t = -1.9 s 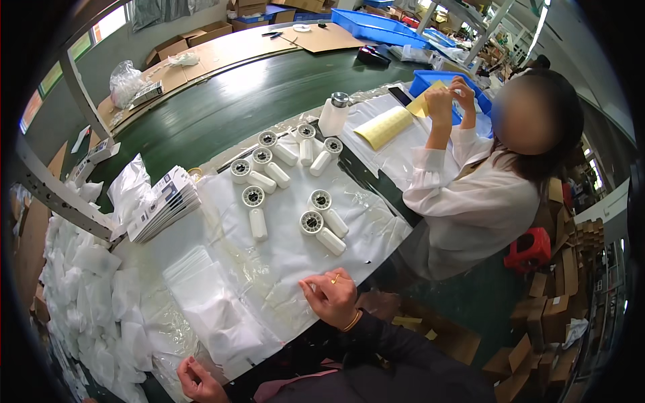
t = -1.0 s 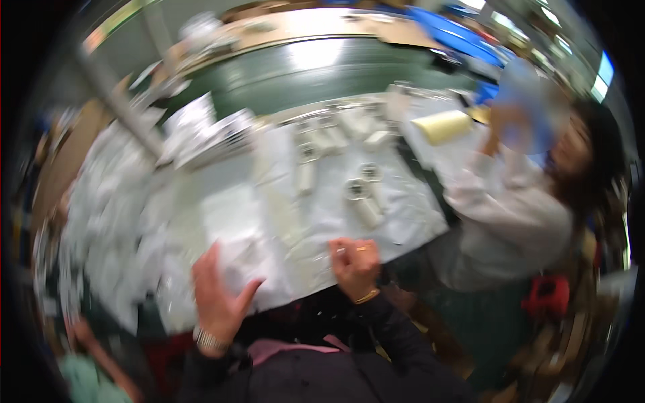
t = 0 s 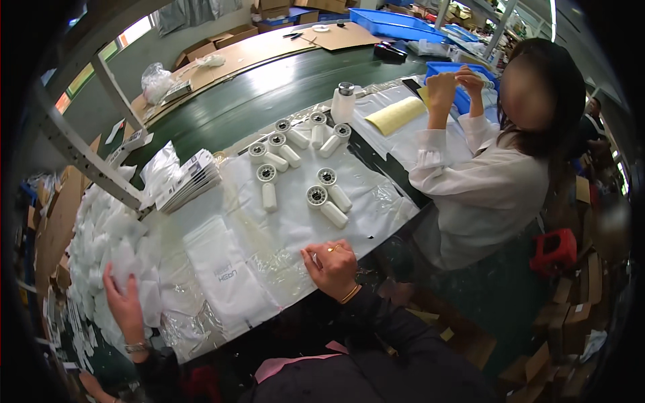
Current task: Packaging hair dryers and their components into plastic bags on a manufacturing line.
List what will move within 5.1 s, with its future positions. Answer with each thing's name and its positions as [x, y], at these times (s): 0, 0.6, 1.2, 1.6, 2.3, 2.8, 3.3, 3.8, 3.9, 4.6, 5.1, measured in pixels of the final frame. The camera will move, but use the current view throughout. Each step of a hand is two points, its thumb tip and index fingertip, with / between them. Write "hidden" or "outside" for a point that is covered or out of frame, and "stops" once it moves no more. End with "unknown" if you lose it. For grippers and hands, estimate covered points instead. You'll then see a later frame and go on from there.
black handheld dryer with pink and blue head: [390, 50] [390, 50] [390, 50] [390, 50] [390, 50] [390, 50] [390, 50] [390, 50] [394, 107] [300, 247] [297, 241]
white dryer packed in a frosted plastic bag: [125, 265] [97, 235] hidden hidden hidden hidden hidden hidden hidden hidden hidden
left hand: [129, 277]/[111, 261] [97, 244]/[88, 234] [89, 249]/[79, 243] [107, 278]/[96, 270] [177, 251]/[183, 247] [163, 247]/[175, 264] [162, 242]/[172, 250] [167, 242]/[176, 250] [169, 241]/[176, 248] [202, 242]/[227, 223] [206, 246]/[223, 226]
right hand: [304, 253]/[310, 252] [303, 252]/[308, 252] [302, 252]/[307, 253] [302, 251]/[307, 252] [306, 253]/[311, 252] [305, 252]/[310, 252] [322, 244]/[328, 245] [386, 133]/[374, 129] [392, 117]/[369, 114] [269, 295]/[246, 281] [278, 260]/[254, 262]

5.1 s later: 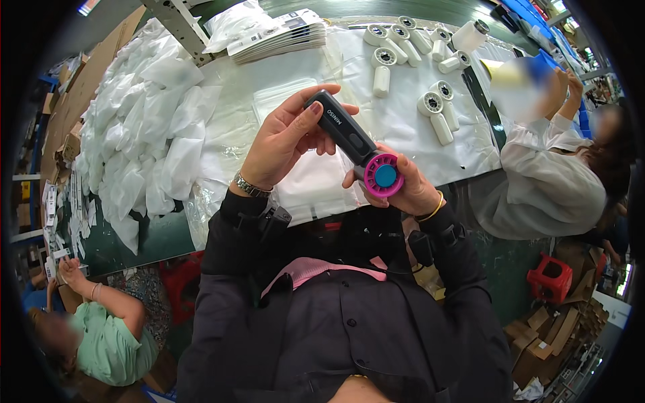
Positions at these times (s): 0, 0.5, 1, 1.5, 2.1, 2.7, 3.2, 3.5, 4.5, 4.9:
left hand: [314, 101]/[338, 87] [314, 97]/[341, 91] [308, 92]/[341, 93] [311, 99]/[341, 93] [316, 130]/[340, 91] [326, 131]/[343, 102] [328, 125]/[348, 142] [327, 125]/[352, 147] [334, 135]/[357, 147] [338, 141]/[361, 147]
right hand: [408, 149]/[349, 142] [415, 140]/[358, 146] [418, 133]/[364, 143] [396, 159]/[385, 131] [390, 170]/[411, 131] [392, 170]/[412, 131] [433, 124]/[412, 115] [438, 118]/[410, 122] [431, 104]/[409, 119] [428, 102]/[408, 120]

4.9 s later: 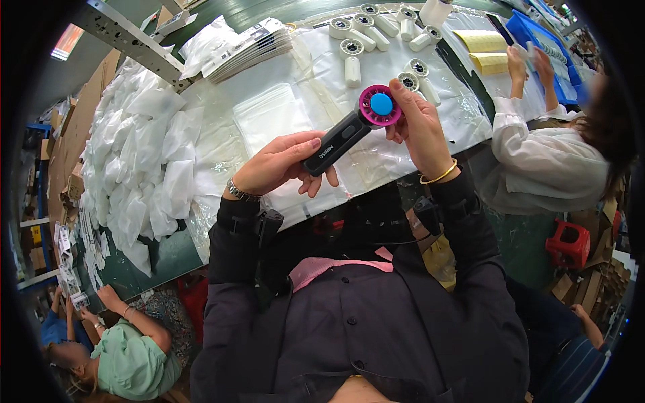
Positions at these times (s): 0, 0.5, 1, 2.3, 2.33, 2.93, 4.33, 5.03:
black handheld dryer with pink and blue head: [349, 132] [328, 103] [314, 95] [255, 122] [251, 129] [250, 167] [273, 184] [323, 177]
left hand: [314, 138]/[340, 140] [304, 123]/[325, 102] [298, 117]/[309, 88] [243, 144]/[258, 120] [238, 152]/[254, 127] [240, 193]/[262, 164] [284, 205]/[259, 180] [315, 202]/[296, 167]
right hand: [397, 82]/[382, 105] [398, 100]/[395, 78] [335, 330]/outside [385, 126]/[379, 129] [384, 125]/[378, 129] [376, 140]/[375, 141] [379, 145]/[371, 129] [357, 164]/[336, 151]

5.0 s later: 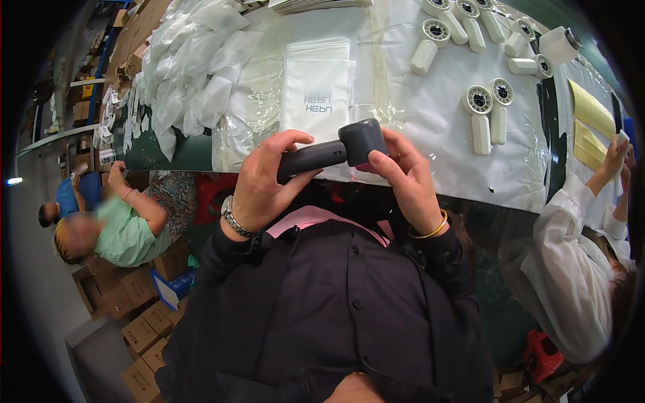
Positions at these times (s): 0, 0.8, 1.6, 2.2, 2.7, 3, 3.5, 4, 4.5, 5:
black handheld dryer with pink and blue head: [333, 152] [338, 149] [355, 131] [354, 117] [380, 114] [386, 124] [384, 131] [379, 95] [396, 71] [396, 78]
left hand: [315, 170]/[305, 133] [313, 171]/[291, 130] [325, 153]/[323, 120] [315, 142]/[326, 106] [342, 115]/[372, 128] [355, 119]/[390, 145] [367, 118]/[413, 148] [373, 96]/[403, 104] [393, 97]/[390, 66] [384, 92]/[384, 69]
right hand: [372, 156]/[365, 130] [391, 148]/[373, 133] [407, 140]/[386, 117] [397, 129]/[395, 94] [431, 109]/[418, 77] [445, 110]/[416, 89] [448, 110]/[419, 110] [449, 121]/[422, 119] [433, 129]/[422, 125] [428, 131]/[421, 129]

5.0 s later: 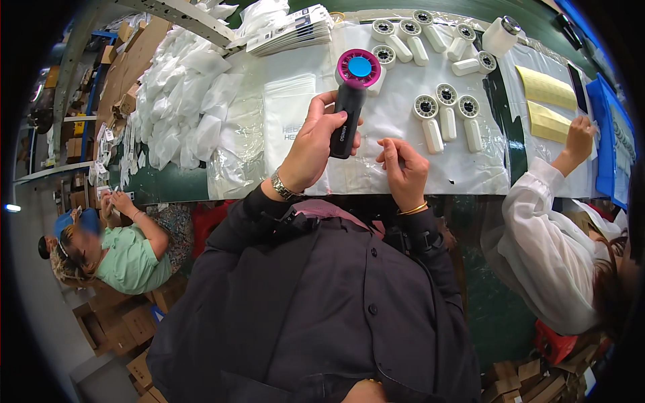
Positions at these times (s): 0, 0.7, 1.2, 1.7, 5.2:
black handheld dryer with pink and blue head: [351, 102] [351, 108] [346, 109] hidden [337, 113]

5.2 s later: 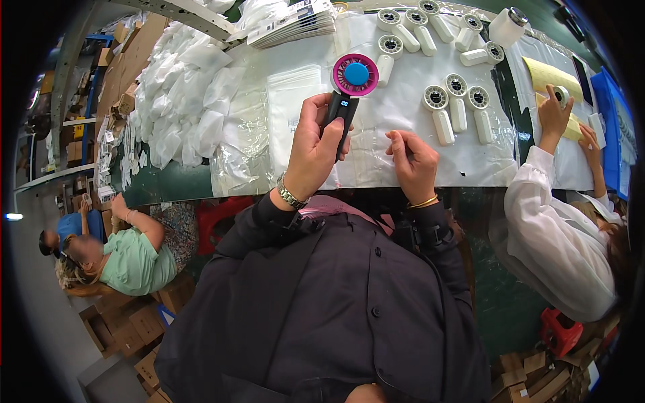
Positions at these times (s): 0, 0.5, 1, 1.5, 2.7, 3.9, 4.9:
black handheld dryer with pink and blue head: [345, 105] [344, 105] [314, 77] [304, 43] outside outside hidden
left hand: [339, 119]/[337, 100] [336, 121]/[338, 100] [327, 101]/[308, 76] [296, 49]/[309, 41] outside outside [225, 369]/[222, 378]
right hand: [394, 135]/[390, 134] [394, 135]/[390, 136] [394, 135]/[390, 135] [391, 135]/[389, 135] [381, 145]/[385, 147] [380, 149]/[385, 152] [410, 205]/[409, 203]

